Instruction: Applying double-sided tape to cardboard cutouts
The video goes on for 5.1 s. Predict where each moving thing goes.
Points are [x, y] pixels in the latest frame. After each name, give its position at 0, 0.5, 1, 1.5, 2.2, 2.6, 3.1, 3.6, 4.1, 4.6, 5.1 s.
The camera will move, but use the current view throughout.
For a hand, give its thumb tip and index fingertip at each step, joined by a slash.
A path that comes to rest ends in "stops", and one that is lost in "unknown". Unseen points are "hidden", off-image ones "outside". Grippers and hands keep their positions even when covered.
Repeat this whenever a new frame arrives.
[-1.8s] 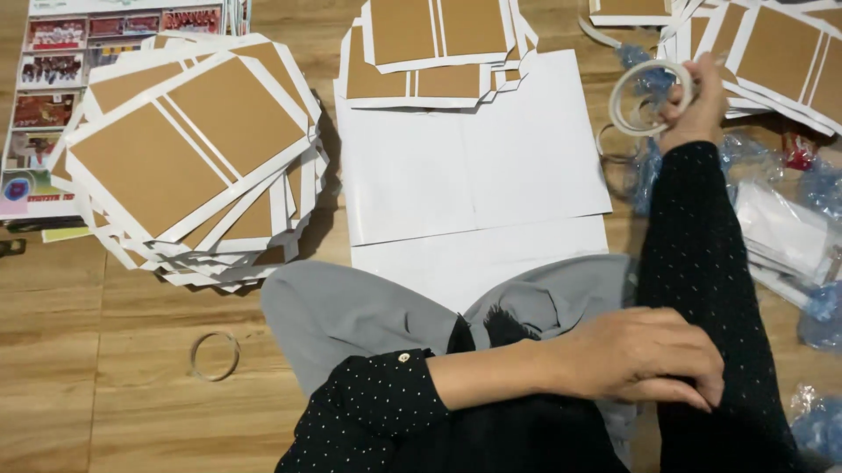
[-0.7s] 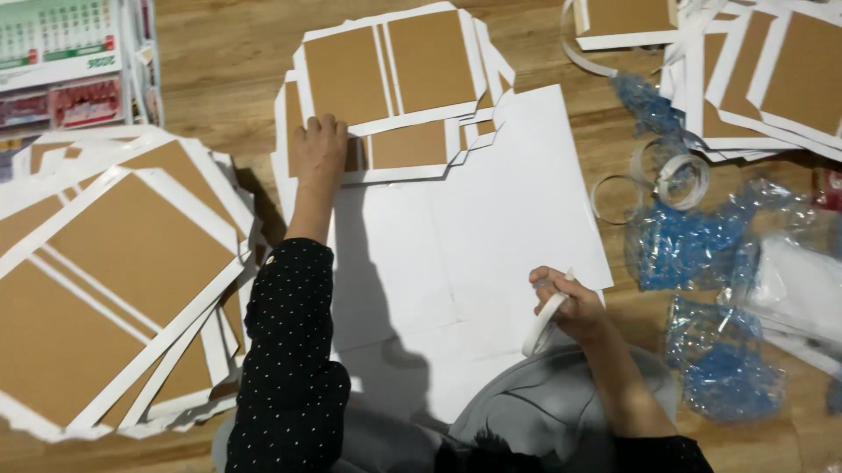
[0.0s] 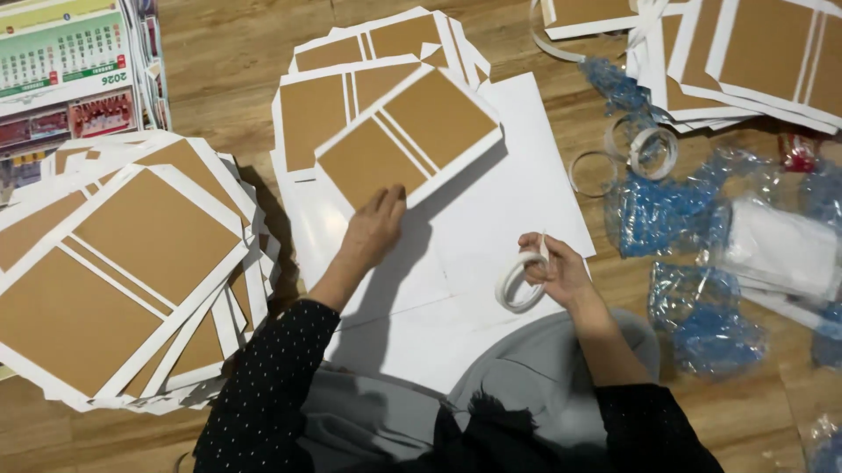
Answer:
white double-sided tape roll: [521, 281] [477, 321] [453, 338] [425, 323] [417, 325] [416, 326] [415, 326] [432, 313] [538, 286] [549, 286] [543, 294]
small brown cardboard cutout with white flaps: [408, 142] [415, 241] stops
left hand: [396, 212]/[401, 206] [431, 321]/[425, 305] [407, 335]/[409, 335] [365, 311]/[364, 297] [364, 308]/[365, 295] [371, 308]/[366, 295] [372, 307]/[366, 294] [370, 306]/[366, 292] [371, 307]/[367, 292] [371, 303]/[365, 285] [373, 305]/[364, 282]
right hand: [547, 238]/[520, 240] [477, 292]/[470, 293] [420, 332]/[425, 323] [395, 301]/[400, 300] [385, 301]/[390, 300] [388, 299]/[391, 300] [388, 298]/[392, 299] [396, 302]/[407, 282] [500, 275]/[508, 268] [514, 265]/[521, 260] [510, 264]/[512, 260]

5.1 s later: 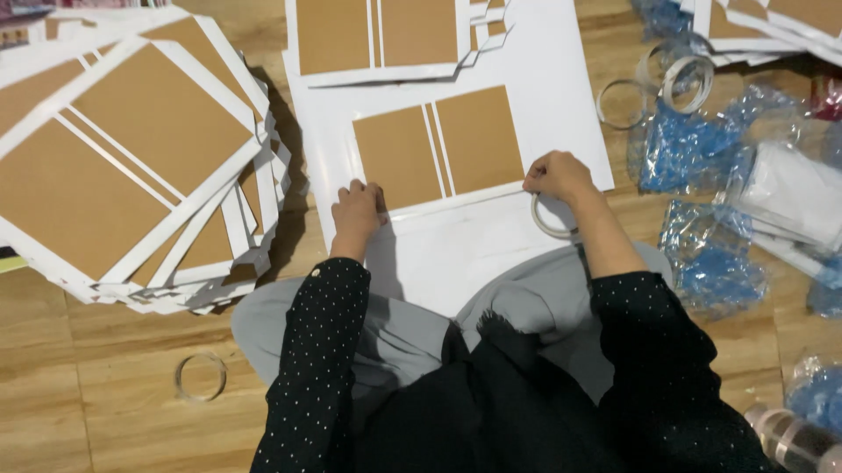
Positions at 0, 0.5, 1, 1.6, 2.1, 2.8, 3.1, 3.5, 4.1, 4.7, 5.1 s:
white double-sided tape roll: [558, 213] [555, 211] [552, 212] [541, 222] [539, 219] [549, 211] [593, 166] [499, 196] [538, 241] [537, 245] [511, 259]
small brown cardboard cutout with white flaps: [439, 150] [439, 150] [439, 150] [439, 150] [439, 150] [439, 150] [439, 150] [439, 150] [435, 161] [425, 152] [416, 130]
left hand: [384, 215]/[375, 192] [382, 215]/[376, 195] [382, 216]/[375, 193] [497, 239]/[487, 198] [434, 238]/[401, 210] [494, 236]/[495, 200] [495, 238]/[489, 198] [495, 239]/[483, 199] [375, 204]/[371, 207] [403, 193]/[390, 186] [371, 162]/[352, 139]
right hand: [527, 182]/[530, 178] [528, 183]/[531, 180] [531, 177]/[532, 179] [523, 175]/[527, 177] [519, 183]/[520, 182] [501, 193]/[504, 192] [530, 148]/[536, 146] [464, 127]/[497, 132] [475, 215]/[499, 177] [466, 230]/[486, 197] [475, 211]/[481, 205]

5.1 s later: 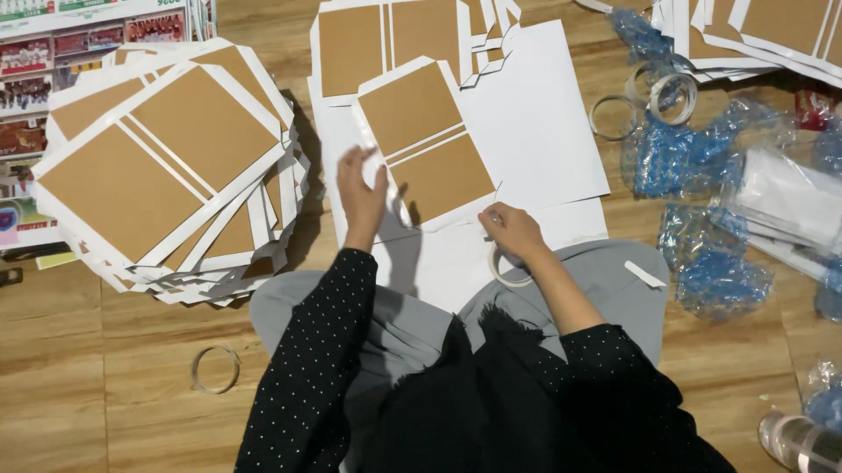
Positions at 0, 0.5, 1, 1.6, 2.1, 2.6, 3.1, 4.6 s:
white double-sided tape roll: [514, 263] [479, 216] [476, 241] [470, 248] [467, 249] [468, 250] [473, 241] [526, 222]
left hand: [384, 169]/[368, 149] [467, 203]/[462, 195] [442, 230]/[440, 227] [426, 229]/[425, 222] stops
right hand: [480, 216]/[485, 213] [475, 189]/[470, 194] [448, 225]/[453, 222] [445, 224]/[447, 222] [443, 225]/[445, 224] [443, 225]/[446, 225] [445, 230]/[448, 222] [502, 196]/[506, 199]

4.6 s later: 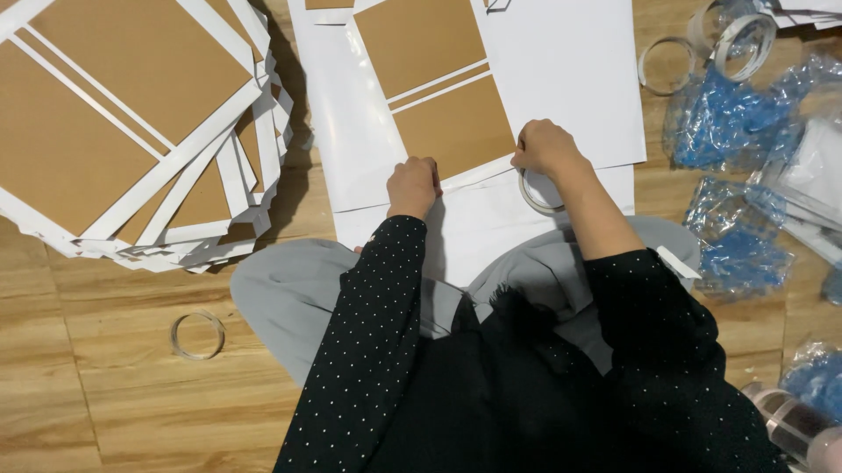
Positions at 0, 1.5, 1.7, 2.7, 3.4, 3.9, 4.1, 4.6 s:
white double-sided tape roll: [545, 189] [539, 193] [538, 194] [531, 201] [543, 237] [541, 222] [525, 221] [455, 227]
small brown cardboard cutout with white flaps: [439, 87] [439, 87] [439, 87] [439, 87] [497, 112] [471, 115] stops
left hand: [433, 192]/[432, 182] [474, 224]/[454, 190] [494, 208]/[500, 173] [477, 202]/[440, 169] [438, 153]/[430, 136] [434, 187]/[439, 165] [417, 198]/[428, 177] [402, 199]/[401, 183]
right hand: [521, 156]/[524, 160] [517, 161]/[519, 161] [517, 165]/[519, 163] [483, 142]/[517, 112] [494, 215]/[506, 189] [521, 199]/[520, 194] [494, 203]/[502, 201] [426, 205]/[434, 202]

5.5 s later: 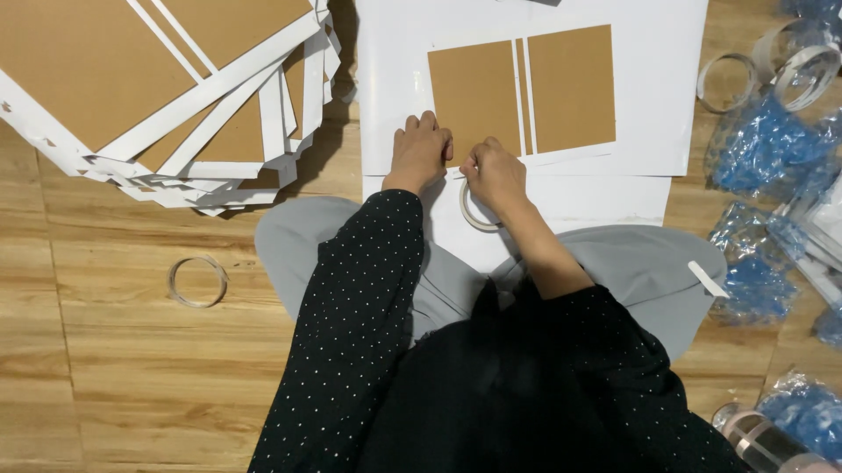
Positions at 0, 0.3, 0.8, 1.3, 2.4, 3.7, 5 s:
white double-sided tape roll: [485, 205] [485, 206] [483, 205] [483, 205] [647, 175] [622, 192] [587, 201]
left hand: [441, 170]/[444, 157] [441, 171]/[444, 158] [447, 174]/[444, 158] [445, 165]/[445, 140] [446, 171]/[442, 135] [495, 171]/[505, 139] [541, 199]/[565, 170]
right hand: [466, 168]/[473, 170] [467, 168]/[473, 170] [466, 164]/[472, 167] [466, 170]/[470, 162] [620, 147]/[622, 143] [614, 154]/[612, 154] [571, 169]/[573, 169]

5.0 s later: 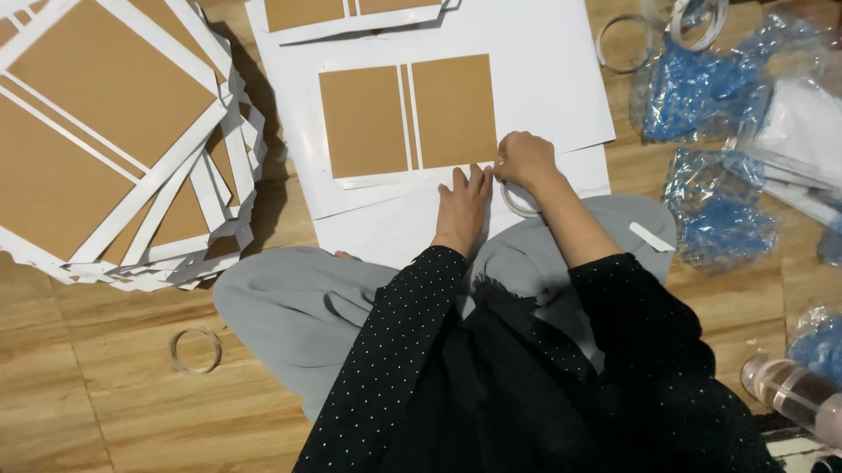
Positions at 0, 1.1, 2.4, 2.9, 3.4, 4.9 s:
white double-sided tape roll: [525, 193] [505, 198] [480, 230] [497, 208] [460, 204] [466, 211]
small brown cardboard cutout with white flaps: [409, 117] [409, 117] [404, 76] [404, 95] stops
left hand: [475, 203]/[488, 171] [464, 214]/[452, 179] [359, 94]/[291, 71] [405, 196]/[411, 173] [407, 196]/[398, 184] [414, 195]/[397, 177]
right hand: [499, 168]/[502, 167] [443, 155]/[477, 142] [434, 215]/[440, 169] [460, 184]/[474, 180] [424, 185]/[434, 183] [433, 185]/[438, 184]

